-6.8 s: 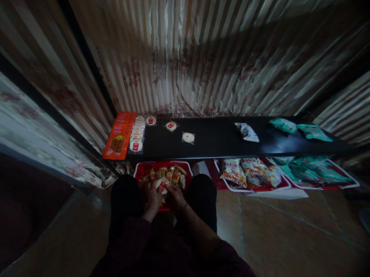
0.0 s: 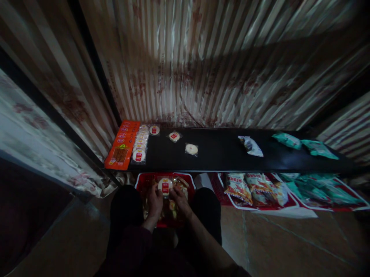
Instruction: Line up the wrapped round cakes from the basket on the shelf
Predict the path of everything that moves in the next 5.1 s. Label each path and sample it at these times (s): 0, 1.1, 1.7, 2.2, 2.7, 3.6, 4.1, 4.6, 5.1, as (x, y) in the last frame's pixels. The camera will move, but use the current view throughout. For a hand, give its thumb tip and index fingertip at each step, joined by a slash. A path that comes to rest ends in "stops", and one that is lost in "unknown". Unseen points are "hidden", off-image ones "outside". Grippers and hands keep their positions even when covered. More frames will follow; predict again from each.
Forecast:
wrapped round cake with red label: (165, 186) (162, 161) (160, 155) (158, 151) (158, 146) (156, 139) (156, 136) stops
left hand: (159, 190)/(159, 185) (155, 168)/(156, 161) (156, 165)/(157, 158) (159, 162)/(158, 154) (158, 158)/(157, 149) (158, 148)/(156, 142) (158, 146)/(158, 140) stops
right hand: (170, 189)/(167, 187) (166, 162)/(165, 161) (164, 157)/(164, 155) (163, 152)/(163, 151) (162, 147)/(162, 147) (161, 141)/(161, 140) (160, 138)/(161, 137) stops

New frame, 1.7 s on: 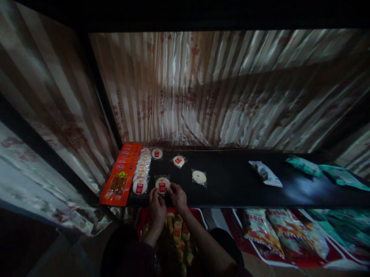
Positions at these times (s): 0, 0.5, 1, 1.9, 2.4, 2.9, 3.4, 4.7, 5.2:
wrapped round cake with red label: (162, 185) (161, 179) (160, 173) (158, 164) (158, 161) stops
left hand: (158, 198)/(159, 189) (161, 194)/(160, 184) (160, 188)/(159, 177) (160, 176)/(158, 168) (161, 173)/(160, 166) (161, 172)/(161, 165) (161, 172)/(161, 165) (146, 188)/(145, 176) (146, 187)/(144, 175)
right hand: (168, 188)/(167, 185) (166, 182)/(166, 179) (165, 175)/(165, 174) (163, 166)/(163, 165) (163, 164)/(163, 162) (162, 162)/(164, 161) (163, 163)/(164, 161) (149, 171)/(149, 167) (148, 171)/(149, 167)

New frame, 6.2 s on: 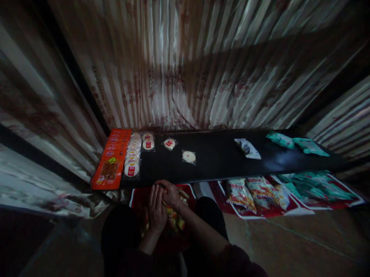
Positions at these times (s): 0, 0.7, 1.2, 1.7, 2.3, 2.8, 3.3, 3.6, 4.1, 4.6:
left hand: (161, 202)/(161, 189) (150, 226)/(150, 214) (163, 231)/(166, 220) (154, 230)/(149, 220) (153, 221)/(149, 217) (157, 228)/(158, 226) (163, 233)/(159, 221) (160, 223)/(152, 214) (155, 221)/(159, 217) (159, 231)/(158, 233)
right hand: (160, 188)/(154, 185) (180, 208)/(181, 200) unknown

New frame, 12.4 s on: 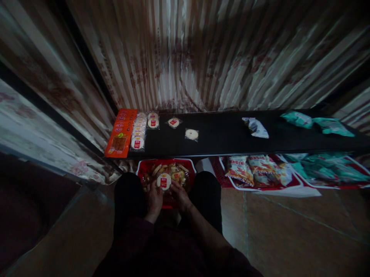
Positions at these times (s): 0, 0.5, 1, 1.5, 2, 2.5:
left hand: (159, 188)/(157, 181) (166, 188)/(162, 182) (158, 185)/(158, 183) (153, 185)/(155, 185) (153, 186)/(155, 185) (154, 182)/(157, 181)

